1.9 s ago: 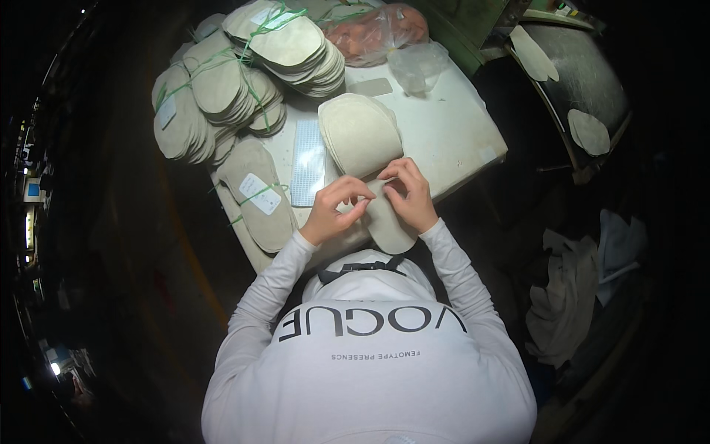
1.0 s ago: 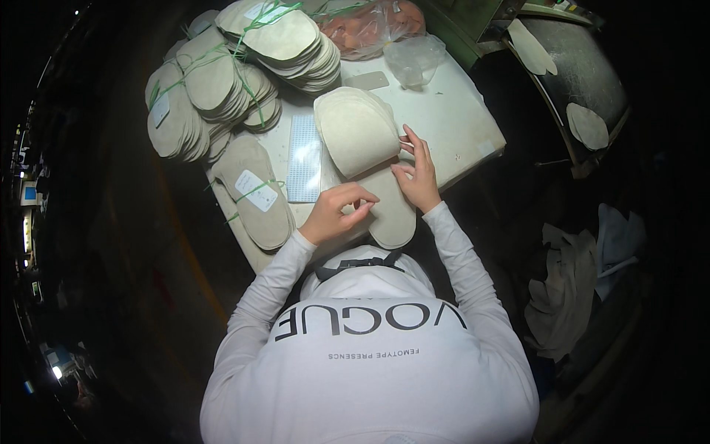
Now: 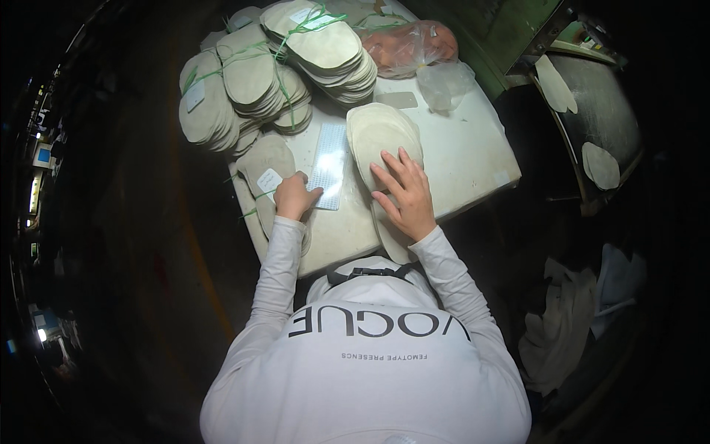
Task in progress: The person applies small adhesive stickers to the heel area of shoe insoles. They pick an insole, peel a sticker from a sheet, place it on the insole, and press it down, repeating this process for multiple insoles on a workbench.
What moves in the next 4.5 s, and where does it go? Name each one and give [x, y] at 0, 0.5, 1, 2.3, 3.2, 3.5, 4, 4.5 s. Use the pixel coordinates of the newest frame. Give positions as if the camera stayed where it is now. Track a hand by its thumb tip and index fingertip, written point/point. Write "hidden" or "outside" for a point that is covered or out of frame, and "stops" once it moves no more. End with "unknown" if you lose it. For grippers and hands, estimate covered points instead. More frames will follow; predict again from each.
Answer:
blue and white sticker sheet: [328, 166] [328, 171] [369, 206] [373, 218] [347, 159] [322, 160] [331, 156] [331, 156]
left hand: [316, 190]/[303, 181] [312, 185]/[305, 181] [341, 197]/[337, 187] [353, 197]/[358, 196] [293, 183]/[296, 176] [302, 193]/[295, 178] [385, 245]/[388, 240] [391, 256]/[393, 247]
right hand: [384, 186]/[380, 163] [370, 166]/[369, 138] [368, 194]/[361, 176] [375, 197]/[372, 169] [390, 193]/[399, 152] [396, 198]/[397, 194] [404, 188]/[406, 185] [413, 190]/[412, 186]

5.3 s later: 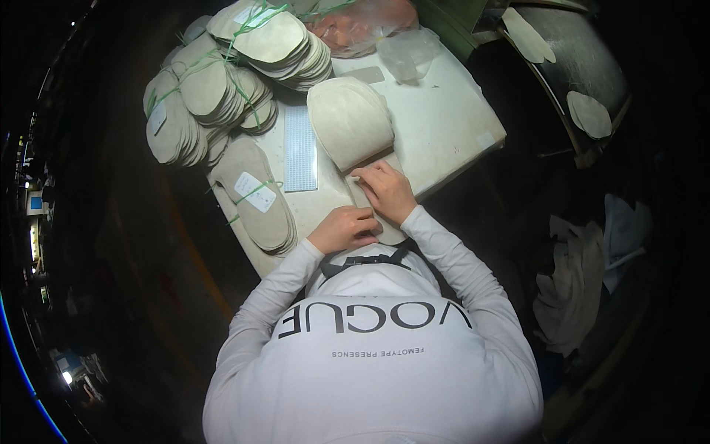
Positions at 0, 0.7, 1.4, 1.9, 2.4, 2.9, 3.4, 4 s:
left hand: [374, 238]/[376, 231] [376, 235]/[376, 225] [371, 237]/[375, 230] [347, 185]/[348, 174] [377, 228]/[375, 226] [374, 239]/[373, 231] [363, 216]/[365, 210] [379, 238]/[377, 228]
right hand: [364, 183]/[358, 173] [391, 165]/[389, 155] [364, 184]/[357, 173] [406, 156]/[403, 148] [398, 156]/[395, 149] [364, 185]/[348, 175] [406, 155]/[404, 127] [395, 156]/[393, 119]

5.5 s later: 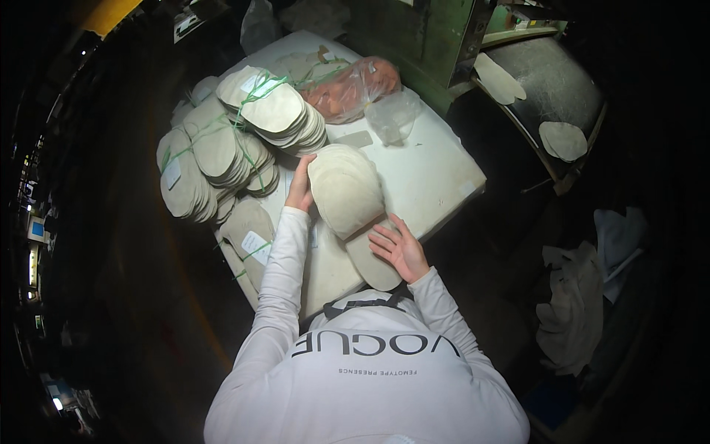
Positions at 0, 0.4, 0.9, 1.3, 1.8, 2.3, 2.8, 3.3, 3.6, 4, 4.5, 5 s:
thick stack of beige insoles: [354, 211] [352, 213] [374, 228] stops
left hand: [310, 155]/[325, 153] [300, 202]/[305, 181] [353, 243]/[348, 234] [387, 283]/[390, 272] [363, 241]/[362, 221] [339, 203]/[336, 182] [356, 222]/[355, 214] [347, 196]/[346, 183] [405, 287]/[405, 259] [386, 276]/[391, 266] [367, 247]/[368, 232] [350, 251]/[354, 235]
right hand: [400, 218]/[390, 214] [417, 217]/[393, 215] [421, 220]/[383, 224] [419, 220]/[380, 224] [418, 233]/[393, 230] stops

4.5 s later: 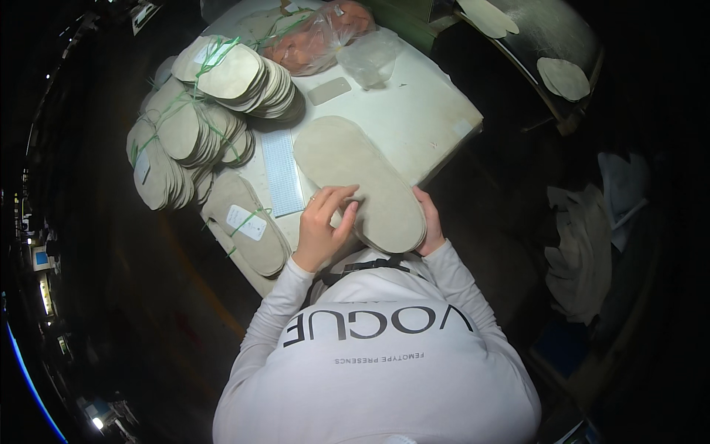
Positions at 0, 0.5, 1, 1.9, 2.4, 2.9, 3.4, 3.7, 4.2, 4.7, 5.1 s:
blue and white sticker sheet: [282, 172] [282, 172] [282, 172] [282, 172] [282, 172] [282, 172] [282, 172] [270, 178] [320, 211] [342, 205] [351, 200]
thick stack of beige insoles: [359, 183] [359, 185] [363, 178] [389, 128] [403, 128] stops
left hand: [356, 210]/[355, 192] [339, 215]/[341, 197] [304, 174]/[346, 187] [349, 137]/[358, 87] [335, 68]/[335, 59] [269, 174]/[250, 174] [284, 201]/[268, 194] [279, 195]/[266, 189] [304, 200]/[305, 192] [310, 200]/[316, 201] [314, 198]/[321, 197]
right hand: [415, 187]/[385, 186] [413, 192]/[387, 190] [408, 190]/[389, 187] [424, 151]/[428, 106] [435, 139]/[437, 136] [438, 161]/[455, 171] [426, 142]/[442, 111] [393, 139]/[395, 107] [323, 193]/[312, 181] [321, 195]/[317, 187] [319, 195]/[306, 183]

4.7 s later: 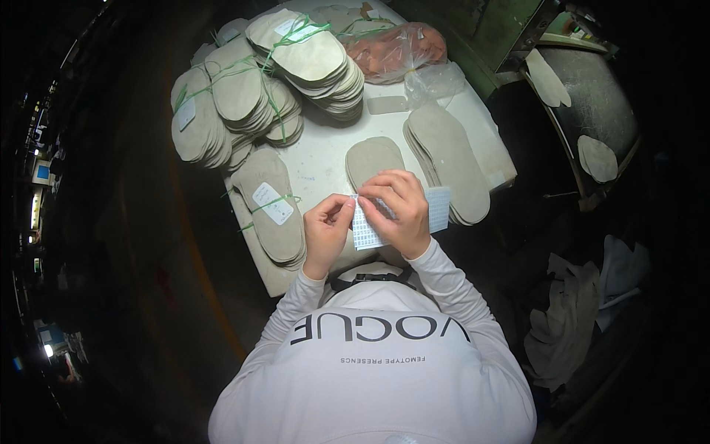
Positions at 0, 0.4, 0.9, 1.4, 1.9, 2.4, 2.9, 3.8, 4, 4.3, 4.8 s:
blue and white sticker sheet: [396, 216] [398, 215] [305, 161] stops
left hand: [351, 202]/[356, 204] [355, 201]/[361, 202] [273, 190]/[267, 181] [388, 262]/[388, 257] [374, 215]/[378, 204] [387, 244]/[385, 243] [384, 262]/[383, 256] [386, 261]/[388, 249] [388, 260]/[389, 249] [388, 244]/[389, 237] [389, 251]/[392, 243]
right hand: [365, 200]/[366, 193] [364, 200]/[359, 185] [382, 208]/[384, 203] [391, 194]/[393, 192] [413, 196]/[413, 193] [419, 186]/[417, 179] [377, 202]/[369, 188] [403, 184]/[401, 173] [414, 180]/[412, 169] [427, 179]/[427, 170] [432, 187]/[429, 180]

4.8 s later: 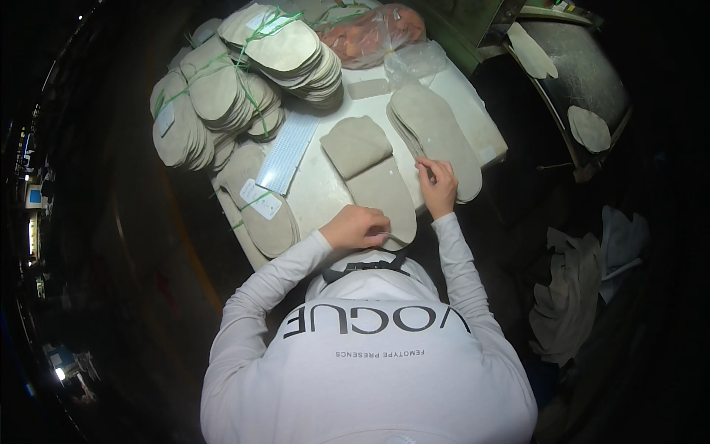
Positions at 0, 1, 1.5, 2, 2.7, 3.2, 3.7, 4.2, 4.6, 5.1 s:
blue and white sticker sheet: [286, 153] [326, 198] [340, 217] [341, 220] [342, 223] [341, 227] [294, 174] stops
left hand: [383, 237]/[385, 228] [306, 185]/[311, 177] [350, 200]/[349, 198] [351, 199]/[351, 200] [354, 201]/[353, 202] [353, 207]/[354, 208] [281, 160]/[273, 146] [379, 249]/[380, 241] [381, 243]/[379, 239] [366, 217]/[370, 206]
right hand: [421, 167]/[418, 160] [384, 181]/[381, 155] [373, 193]/[373, 189] [380, 190]/[382, 185] [372, 198]/[365, 170] [367, 204]/[351, 176] [377, 185]/[376, 175] [369, 184]/[370, 182] [410, 166]/[412, 164] [397, 179]/[395, 175]

